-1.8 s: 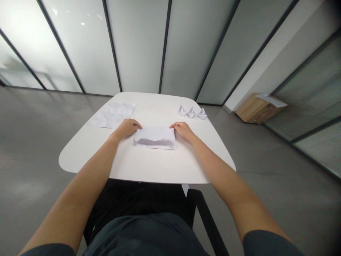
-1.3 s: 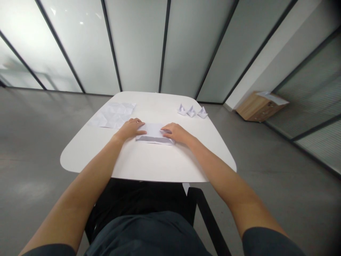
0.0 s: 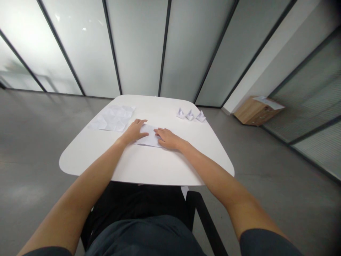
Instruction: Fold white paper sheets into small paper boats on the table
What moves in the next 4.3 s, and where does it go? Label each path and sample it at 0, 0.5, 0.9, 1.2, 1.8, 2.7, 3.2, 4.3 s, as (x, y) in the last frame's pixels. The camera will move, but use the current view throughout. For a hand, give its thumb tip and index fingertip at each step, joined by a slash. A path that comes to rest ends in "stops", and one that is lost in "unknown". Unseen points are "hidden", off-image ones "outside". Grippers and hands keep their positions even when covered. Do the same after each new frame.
white paper sheet: (151, 136) (152, 136) (152, 138) (153, 139) (153, 139) (154, 138) (155, 138) (158, 135)
left hand: (147, 134)/(147, 121) (146, 133)/(145, 119) (149, 134)/(151, 132) (152, 135)/(151, 134) (150, 135)/(151, 134) (151, 135)/(151, 135) (152, 137)/(153, 133) (152, 134)/(155, 130)
right hand: (159, 140)/(154, 132) (159, 140)/(154, 132) (160, 140)/(153, 133) (159, 140)/(153, 134) (159, 140)/(153, 133) (158, 138)/(153, 133) (160, 141)/(155, 139) (168, 133)/(168, 119)

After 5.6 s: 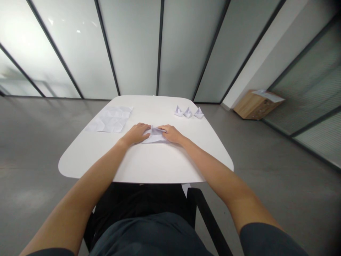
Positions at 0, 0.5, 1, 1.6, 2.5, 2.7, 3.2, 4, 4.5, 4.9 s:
left hand: (149, 134)/(152, 128) (150, 133)/(153, 129) (152, 135)/(153, 129) (154, 135)/(153, 133) (148, 139)/(149, 134) (144, 137)/(145, 134) (142, 132)/(141, 133) (138, 133)/(144, 131) (136, 133)/(143, 132) (148, 134)/(152, 135)
right hand: (164, 134)/(155, 128) (165, 136)/(156, 135) (171, 136)/(164, 138) (164, 143)/(162, 137) (161, 137)/(159, 135) (163, 136)/(161, 136) (162, 132)/(162, 133) (164, 132)/(163, 130) (168, 131)/(162, 127) (162, 135)/(154, 133)

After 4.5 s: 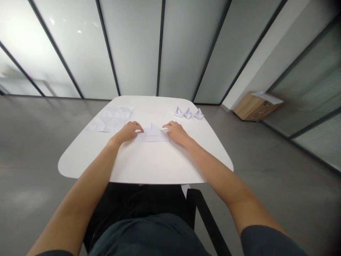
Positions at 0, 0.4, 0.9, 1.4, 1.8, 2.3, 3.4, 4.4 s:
left hand: (136, 133)/(143, 133) (148, 134)/(152, 135) (148, 134)/(152, 134) (141, 132)/(145, 133) (147, 133)/(143, 132) (146, 134)/(146, 124) (142, 128)/(143, 128) (142, 136)/(150, 134)
right hand: (168, 132)/(162, 128) (163, 135)/(154, 134) (159, 135)/(154, 134) (160, 134)/(158, 134) (158, 133)/(158, 134) (160, 132)/(160, 129) (169, 128)/(165, 126) (166, 135)/(161, 134)

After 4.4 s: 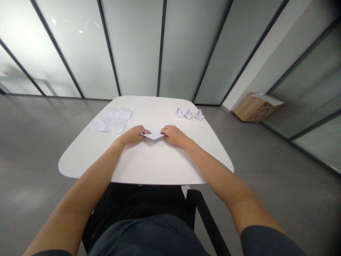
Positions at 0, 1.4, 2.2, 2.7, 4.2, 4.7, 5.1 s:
white paper sheet: (154, 136) (153, 128) (153, 129) (154, 129) (155, 130) (158, 130) (158, 129)
left hand: (142, 136)/(151, 134) (141, 134)/(142, 129) (143, 134)/(146, 135) (148, 133)/(151, 133) (150, 131)/(153, 129) (151, 129)/(155, 125) (153, 130)/(157, 124)
right hand: (167, 135)/(161, 135) (166, 132)/(164, 129) (166, 133)/(157, 132) (161, 135)/(154, 135) (163, 131)/(161, 128) (167, 127)/(170, 118) (161, 128)/(168, 120)

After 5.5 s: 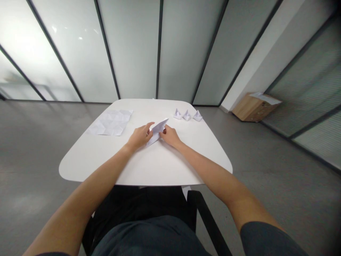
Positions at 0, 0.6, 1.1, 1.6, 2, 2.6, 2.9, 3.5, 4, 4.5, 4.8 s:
white paper sheet: (157, 131) (153, 132) (152, 134) (153, 135) (154, 136) (152, 137) stops
left hand: (151, 132)/(154, 124) (143, 128)/(146, 127) (143, 133)/(145, 129) (143, 135)/(147, 133) (145, 138)/(148, 135) (149, 144)/(148, 140) (149, 144)/(149, 140) (153, 141)/(148, 139) (152, 137)/(148, 137) (151, 141)/(150, 138) (149, 141)/(150, 140)
right hand: (160, 133)/(161, 131) (163, 130)/(161, 133) (163, 133)/(159, 130) (163, 135)/(160, 133) (162, 138)/(161, 137) (158, 140)/(154, 137) (158, 140)/(152, 138) (157, 143)/(155, 140) (153, 142)/(153, 137) (155, 140)/(153, 136) (156, 142)/(152, 142)

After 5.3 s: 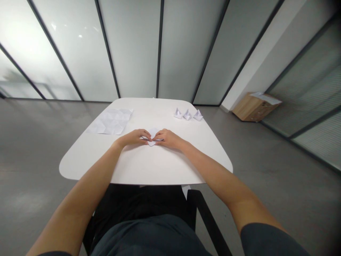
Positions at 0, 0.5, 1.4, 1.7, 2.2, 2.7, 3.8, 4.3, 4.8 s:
left hand: (149, 144)/(151, 142) (150, 141)/(151, 141) (149, 137)/(150, 137) (151, 138)/(153, 136) (152, 130)/(154, 131) (151, 135)/(152, 132) (150, 137)/(151, 134) (150, 136)/(153, 134) (151, 136)/(155, 134)
right hand: (155, 143)/(152, 141) (155, 143)/(154, 141) (156, 140)/(155, 139) (158, 134)/(157, 135) (159, 128)/(158, 125) (158, 132)/(157, 130) (155, 137)/(156, 135) (159, 133)/(158, 134) (161, 132)/(159, 133)

